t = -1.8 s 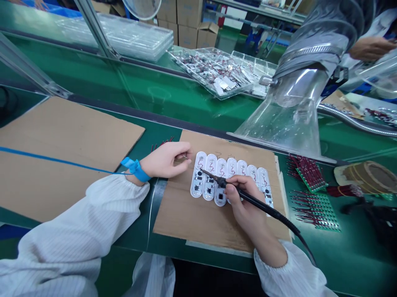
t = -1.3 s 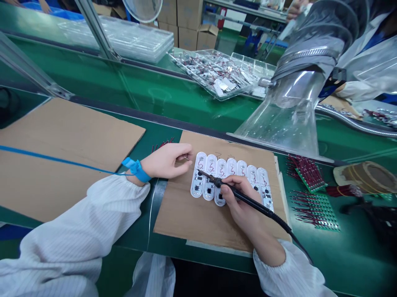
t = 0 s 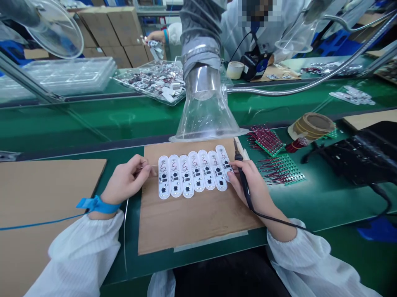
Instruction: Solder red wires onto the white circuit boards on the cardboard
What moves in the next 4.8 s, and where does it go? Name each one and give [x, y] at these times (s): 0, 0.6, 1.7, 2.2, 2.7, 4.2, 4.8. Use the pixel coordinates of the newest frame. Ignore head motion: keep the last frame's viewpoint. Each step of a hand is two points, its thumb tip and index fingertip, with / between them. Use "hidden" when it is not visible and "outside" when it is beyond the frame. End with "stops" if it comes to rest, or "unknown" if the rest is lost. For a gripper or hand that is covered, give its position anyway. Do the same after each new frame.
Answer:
black soldering iron: [243, 175] [237, 194] [284, 197] [283, 196] [280, 197] [277, 203] [272, 204]
thin solder wire: [127, 206] [177, 233] [174, 210] stops
left hand: [152, 167]/[146, 170] [216, 190]/[210, 195] [197, 178]/[196, 181] stops
right hand: [229, 172]/[229, 164] [225, 190]/[224, 192] [272, 188]/[269, 190] [270, 189]/[267, 189] [266, 189]/[264, 189] [268, 195]/[264, 197] [260, 197]/[258, 197]

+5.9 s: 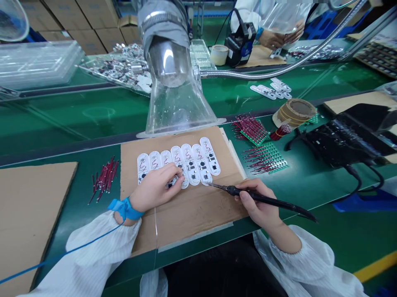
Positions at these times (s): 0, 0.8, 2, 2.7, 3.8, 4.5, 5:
black soldering iron: [249, 194] [242, 193] [238, 193] [232, 193] [228, 194] [226, 194] [225, 194]
thin solder wire: [155, 213] [154, 213] [154, 212] [144, 214] stops
left hand: [181, 176]/[180, 181] [176, 172]/[175, 179] [176, 172]/[176, 179] [162, 175]/[163, 180] [168, 179]/[168, 183] stops
right hand: [238, 192]/[237, 189] [231, 188]/[230, 187] [226, 192]/[225, 188] [222, 188]/[220, 185] [218, 191]/[216, 187] [216, 193]/[215, 189] [213, 195]/[212, 190]

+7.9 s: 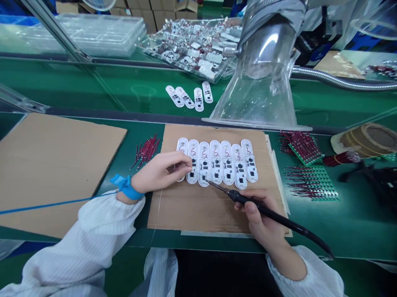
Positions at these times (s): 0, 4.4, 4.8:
black soldering iron: [251, 204] [273, 190] [253, 197]
white oval circuit board: [198, 99] hidden [87, 135]
white oval circuit board: [207, 92] hidden [97, 144]
right hand: [241, 201]/[240, 194] [263, 186]/[261, 180] [234, 199]/[229, 191]

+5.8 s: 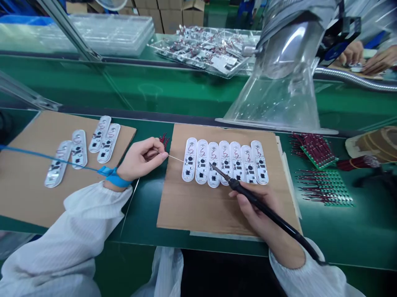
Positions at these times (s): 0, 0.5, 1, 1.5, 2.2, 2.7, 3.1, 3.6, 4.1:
black soldering iron: [248, 195] [250, 203] [248, 201] [245, 203] [241, 203] [237, 199] [231, 199] [229, 198] [227, 199]
right hand: [237, 195]/[240, 187] [239, 198]/[240, 197] [237, 198]/[238, 195] [234, 198]/[236, 196] [231, 199]/[232, 195] [229, 196]/[229, 190] [223, 195]/[223, 192] [220, 195]/[221, 192] [218, 196]/[219, 192]

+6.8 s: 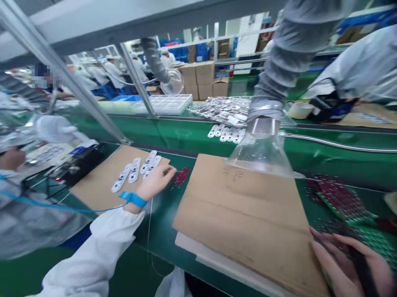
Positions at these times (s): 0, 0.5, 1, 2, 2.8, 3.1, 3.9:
black soldering iron: hidden hidden hidden [321, 244] [317, 231] [317, 238] [315, 244]
thin solder wire: [151, 206] [132, 219] [139, 222] [159, 227] [130, 224] [127, 224] hidden
white oval circuit board: [134, 170] [134, 170] [134, 170] [134, 170] [134, 166] [142, 169] [212, 186]
white oval circuit board: [148, 162] [150, 160] [169, 161] [190, 172] [222, 192] stops
white oval circuit board: [153, 166] [154, 165] [170, 169] [233, 197] stops
left hand: [173, 167]/[173, 172] [156, 167]/[144, 162] [174, 171]/[166, 166] [186, 180]/[182, 183] [143, 166]/[135, 167] [141, 170]/[137, 170] [123, 174]/[112, 181]

